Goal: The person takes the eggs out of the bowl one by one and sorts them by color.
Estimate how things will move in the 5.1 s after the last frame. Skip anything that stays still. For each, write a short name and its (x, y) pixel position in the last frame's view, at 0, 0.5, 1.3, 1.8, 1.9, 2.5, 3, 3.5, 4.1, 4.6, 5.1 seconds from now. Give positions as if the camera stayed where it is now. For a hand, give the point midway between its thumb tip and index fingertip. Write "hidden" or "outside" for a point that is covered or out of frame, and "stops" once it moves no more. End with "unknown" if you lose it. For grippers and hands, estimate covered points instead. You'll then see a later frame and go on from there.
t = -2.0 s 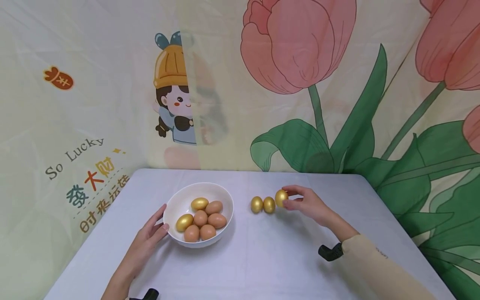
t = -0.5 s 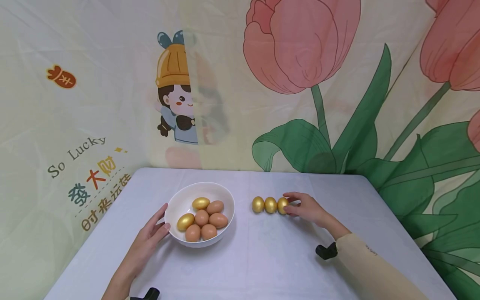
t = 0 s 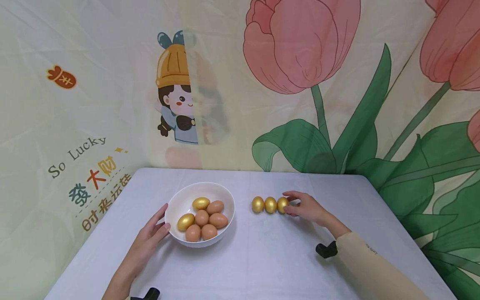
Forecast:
golden egg: (201, 203) (201, 203) (201, 203) (201, 203) (201, 203) (201, 203) (201, 203) (193, 205) (186, 211) stops
right hand: (281, 203) (285, 200) (263, 197) (237, 194) (231, 194) (206, 198) (197, 201) (193, 203) (183, 210) stops

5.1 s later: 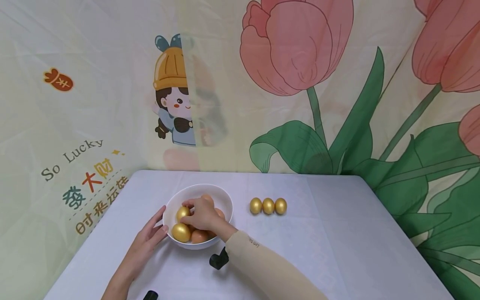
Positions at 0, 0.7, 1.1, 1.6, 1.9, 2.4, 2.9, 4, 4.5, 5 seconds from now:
golden egg: (183, 214) (183, 209) (193, 208) (204, 208) (214, 207) (239, 207) (272, 212) (295, 207) stops
right hand: (178, 213) (178, 208) (189, 207) (201, 207) (211, 206) (237, 207) (270, 212) (294, 207) stops

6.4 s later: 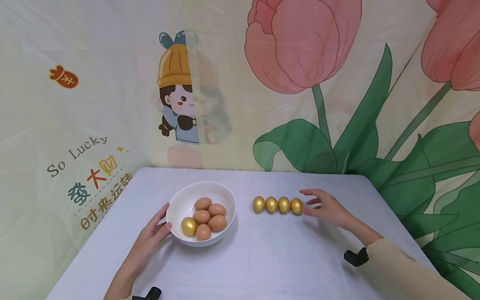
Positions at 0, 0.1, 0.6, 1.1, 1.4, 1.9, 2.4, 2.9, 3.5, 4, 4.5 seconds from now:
golden egg: (189, 226) (189, 226) (189, 226) (189, 226) (189, 226) (189, 226) (189, 226) (184, 221) (182, 218) (181, 218) (181, 213)
right hand: (301, 203) (300, 202) (286, 205) (247, 209) (228, 209) (203, 213) (189, 219) (180, 221) (177, 219) (176, 219) (175, 215)

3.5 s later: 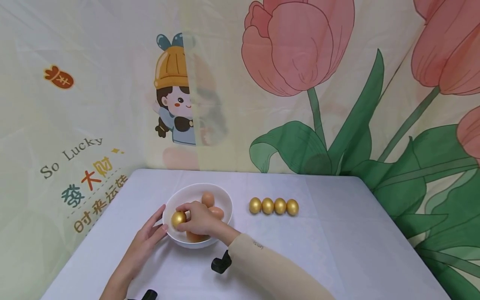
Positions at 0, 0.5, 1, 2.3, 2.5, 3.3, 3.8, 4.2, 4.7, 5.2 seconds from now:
golden egg: (179, 220) (178, 219) (178, 215) (208, 214) (213, 214) (250, 207) (277, 209) (295, 205) (305, 200) (308, 204)
right hand: (173, 221) (172, 220) (172, 216) (203, 215) (209, 215) (248, 209) (275, 212) (293, 206) (304, 202) (306, 204)

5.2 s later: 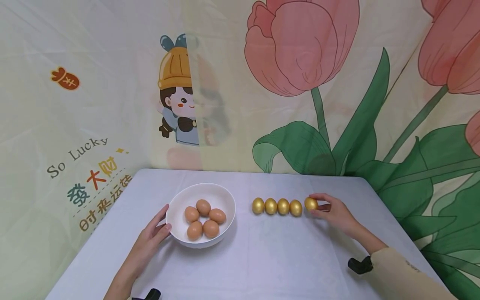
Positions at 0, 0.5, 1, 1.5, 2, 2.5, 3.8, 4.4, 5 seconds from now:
right hand: (310, 205) (307, 208) (306, 209) (305, 210) (305, 210) (308, 209) (265, 200) (221, 202) (202, 204)

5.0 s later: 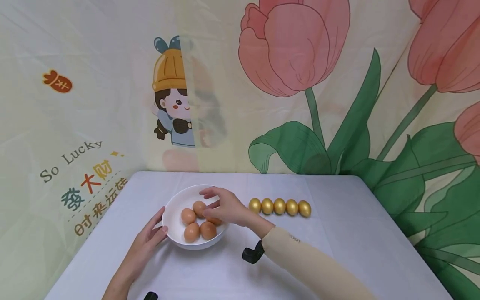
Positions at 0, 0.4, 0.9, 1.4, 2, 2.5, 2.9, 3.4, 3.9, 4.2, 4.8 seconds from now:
brown egg: (188, 217) (188, 217) (185, 217) (180, 218) (180, 219) (180, 215) (180, 212) (191, 209) (200, 211) (208, 211) (229, 210)
right hand: (198, 205) (191, 209) (182, 215) (177, 218) (175, 219) (175, 214) (175, 212) (186, 208) (196, 211) (205, 211) (227, 209)

